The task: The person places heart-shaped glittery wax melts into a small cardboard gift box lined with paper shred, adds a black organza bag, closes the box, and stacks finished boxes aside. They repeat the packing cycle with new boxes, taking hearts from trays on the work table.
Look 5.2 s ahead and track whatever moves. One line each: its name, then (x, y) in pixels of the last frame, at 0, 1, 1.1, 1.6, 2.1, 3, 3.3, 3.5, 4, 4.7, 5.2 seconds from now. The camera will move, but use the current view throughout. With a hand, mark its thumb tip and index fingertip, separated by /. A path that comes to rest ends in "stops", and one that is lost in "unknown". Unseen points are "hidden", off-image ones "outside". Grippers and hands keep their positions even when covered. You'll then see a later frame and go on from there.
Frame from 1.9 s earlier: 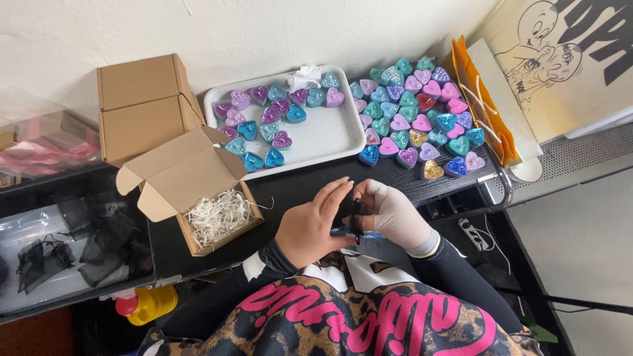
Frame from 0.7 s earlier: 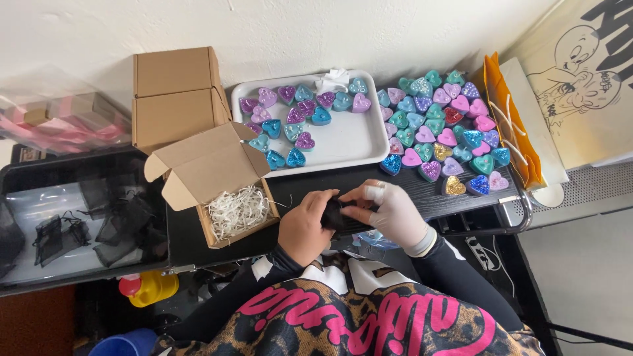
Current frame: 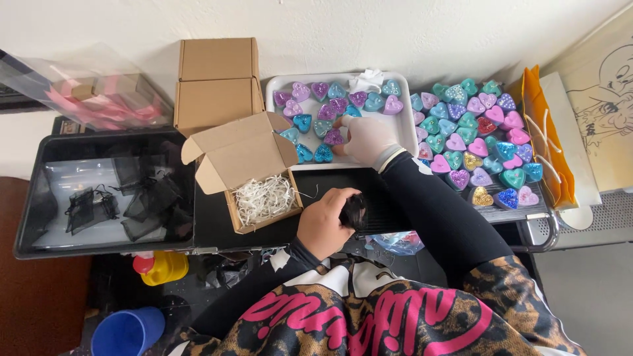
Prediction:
black organza bag: (353, 211) (357, 212) (356, 213) (352, 209) (359, 202) (379, 195) (381, 197) (383, 197) (386, 200) (383, 202) (381, 202)
dark purple glitter heart wax melt: (334, 137) (376, 214) (373, 214) (360, 209) (361, 203) (382, 192) (383, 193) (385, 194) (388, 198) (383, 201) (380, 202)
left hand: (353, 222)/(356, 193) (358, 222)/(362, 194) (357, 221)/(363, 194) (351, 221)/(356, 190) (356, 215)/(357, 177) (369, 203)/(364, 171) (374, 192)/(370, 184) (376, 194)/(370, 188) (382, 196)/(378, 189) (381, 188)/(374, 184) (380, 188)/(374, 184)
right hand: (333, 154)/(337, 126) (371, 236)/(384, 204) (369, 236)/(383, 203) (354, 230)/(359, 199) (355, 218)/(360, 189) (395, 202)/(401, 187) (390, 204)/(399, 191) (388, 205)/(396, 188) (388, 209)/(397, 193) (383, 227)/(401, 199) (391, 214)/(397, 196)

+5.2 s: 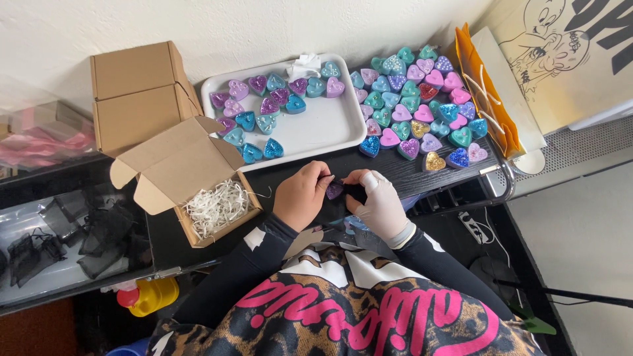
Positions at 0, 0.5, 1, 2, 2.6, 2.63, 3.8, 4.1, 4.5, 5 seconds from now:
small cardboard gift box with paper shred: (207, 196) (207, 196) (207, 196) (207, 196) (207, 196) (207, 196) (237, 194) (237, 194) (239, 193) (247, 193)
black organza bag: (335, 190) (334, 191) (339, 190) (342, 188) (342, 185) (341, 185) (266, 206) (269, 206) (259, 202) (264, 203)
dark purple glitter heart wax melt: (334, 190) (334, 195) (338, 195) (340, 188) (341, 187) (341, 187) (266, 208) (263, 207) (259, 205) (264, 207)
left hand: (331, 177)/(325, 174) (330, 177)/(322, 173) (324, 172)/(317, 171) (315, 166)/(306, 171) (321, 175)/(317, 173) (323, 176)/(318, 173) (241, 238)/(238, 233) (244, 240)/(243, 234) (247, 237)/(246, 231) (249, 239)/(251, 231)
right hand: (349, 200)/(350, 180) (348, 187)/(349, 173) (361, 183)/(363, 174) (392, 189)/(400, 186) (354, 187)/(359, 166) (351, 184)/(356, 167) (253, 190)/(250, 187) (254, 197)/(253, 194) (249, 191)/(238, 178) (270, 238)/(254, 191)

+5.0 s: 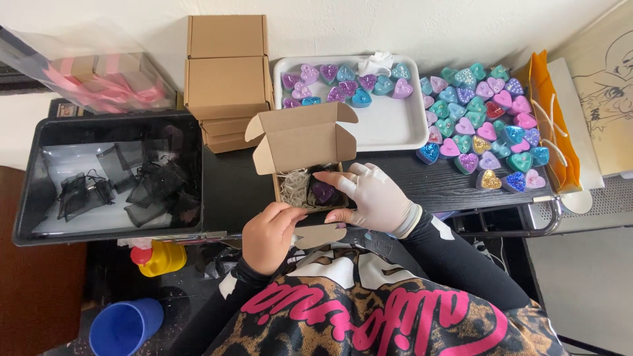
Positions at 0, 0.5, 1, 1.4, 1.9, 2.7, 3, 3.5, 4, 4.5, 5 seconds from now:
small cardboard gift box with paper shred: (307, 174) (309, 174) (313, 174) (311, 173) (311, 174) (316, 175) (298, 177) (295, 174) stops
black organza bag: hidden hidden hidden hidden hidden hidden hidden hidden hidden (359, 210) (396, 199)
left hand: (299, 219)/(303, 212) (301, 217)/(305, 211) (305, 216)/(307, 210) (304, 216)/(307, 211) (306, 216)/(308, 210) (306, 218)/(305, 211) (294, 223)/(284, 207) (290, 229)/(278, 205) (298, 222)/(274, 192) (372, 221)/(365, 181) (385, 207)/(384, 185)
right hand: (327, 222)/(318, 173) (342, 221)/(359, 180) (344, 218)/(360, 198) (341, 213)/(351, 205) (337, 224)/(340, 190) (341, 217)/(349, 195) (346, 218)/(356, 193) (346, 218)/(355, 196) (351, 216)/(361, 200) (373, 225)/(371, 205) (421, 211)/(427, 205)

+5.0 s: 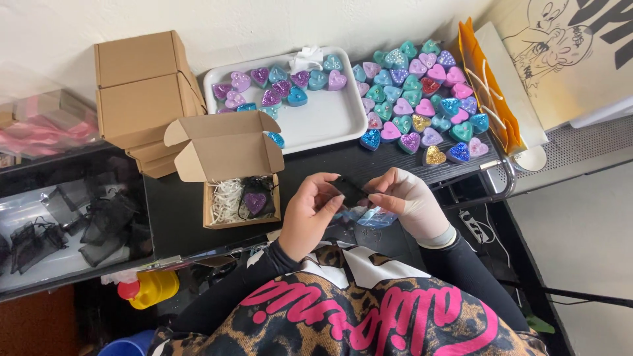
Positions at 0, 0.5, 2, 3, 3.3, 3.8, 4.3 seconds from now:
black organza bag: (351, 192) (347, 199) (315, 198) (316, 197) (327, 196) (337, 199) (334, 192)
lilac glitter heart wax melt: (336, 80) (336, 80) (336, 80) (320, 118) (339, 165) (350, 199) (336, 192)
left hand: (342, 201)/(338, 179) (363, 225)/(339, 170) (325, 205)/(314, 170) (326, 205)/(316, 168) (336, 209)/(327, 167) (345, 214)/(342, 169) (344, 203)/(332, 162)
right hand: (376, 199)/(381, 192) (363, 203)/(364, 188) (332, 105)/(344, 77) (324, 135)/(335, 113) (349, 177)/(358, 147) (359, 215)/(360, 185) (345, 201)/(337, 183)

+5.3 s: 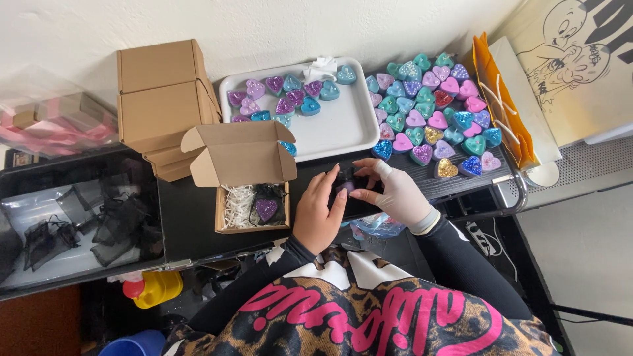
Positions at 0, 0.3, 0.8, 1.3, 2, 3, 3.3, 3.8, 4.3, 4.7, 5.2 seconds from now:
small cardboard gift box with paper shred: (250, 189) (250, 189) (250, 189) (250, 189) (250, 189) (259, 183) (273, 183) (275, 184) (275, 183) (275, 185) (294, 188)
black organza bag: (345, 182) (344, 185) (346, 185) (349, 196) (352, 200) (192, 214) (201, 218) (186, 223) (183, 225) (284, 225) (284, 225)
lilac glitter heart wax melt: (346, 187) (346, 189) (348, 190) (347, 203) (352, 205) (215, 210) (221, 218) (206, 223) (197, 225) (287, 229) (287, 229)
left hand: (344, 192)/(336, 167) (338, 193)/(334, 165) (336, 192)/(332, 165) (328, 188)/(335, 173) (335, 192)/(332, 169) (230, 224)/(213, 198) (240, 225)/(227, 197) (248, 225)/(245, 205) (261, 229)/(237, 204) (266, 233)/(223, 175) (298, 235)/(254, 181)
right hand: (354, 193)/(357, 162) (349, 188)/(354, 166) (347, 176)/(354, 164) (373, 185)/(371, 165) (360, 200)/(365, 191) (250, 187)/(250, 177) (253, 195)/(253, 187) (258, 203)/(237, 175) (268, 218)/(240, 184) (306, 198)/(322, 150) (306, 232)/(327, 157)

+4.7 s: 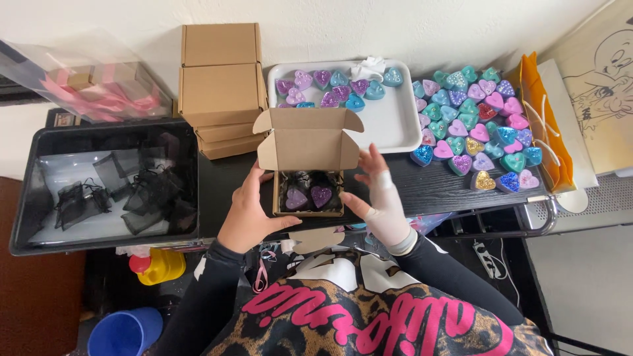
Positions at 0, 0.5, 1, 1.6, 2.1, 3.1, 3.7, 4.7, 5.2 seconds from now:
small cardboard gift box with paper shred: (308, 175) (330, 181) (351, 192) (354, 194) (355, 200) (363, 206) (370, 213) (364, 221) (371, 222)
left hand: (299, 220)/(267, 157) (332, 227)/(299, 167) (350, 240)/(325, 177) (347, 240)/(330, 184) (347, 247)/(330, 180) (353, 236)/(337, 184) (360, 242)/(342, 186) (344, 226)/(339, 196) (362, 245)/(351, 201)
right hand: (346, 192)/(371, 146) (343, 225)/(376, 154) (364, 245)/(391, 166) (392, 238)/(405, 178) (386, 250)/(384, 212) (390, 235)/(407, 219) (391, 240)/(433, 206) (378, 255)/(402, 191) (394, 250)/(395, 205)

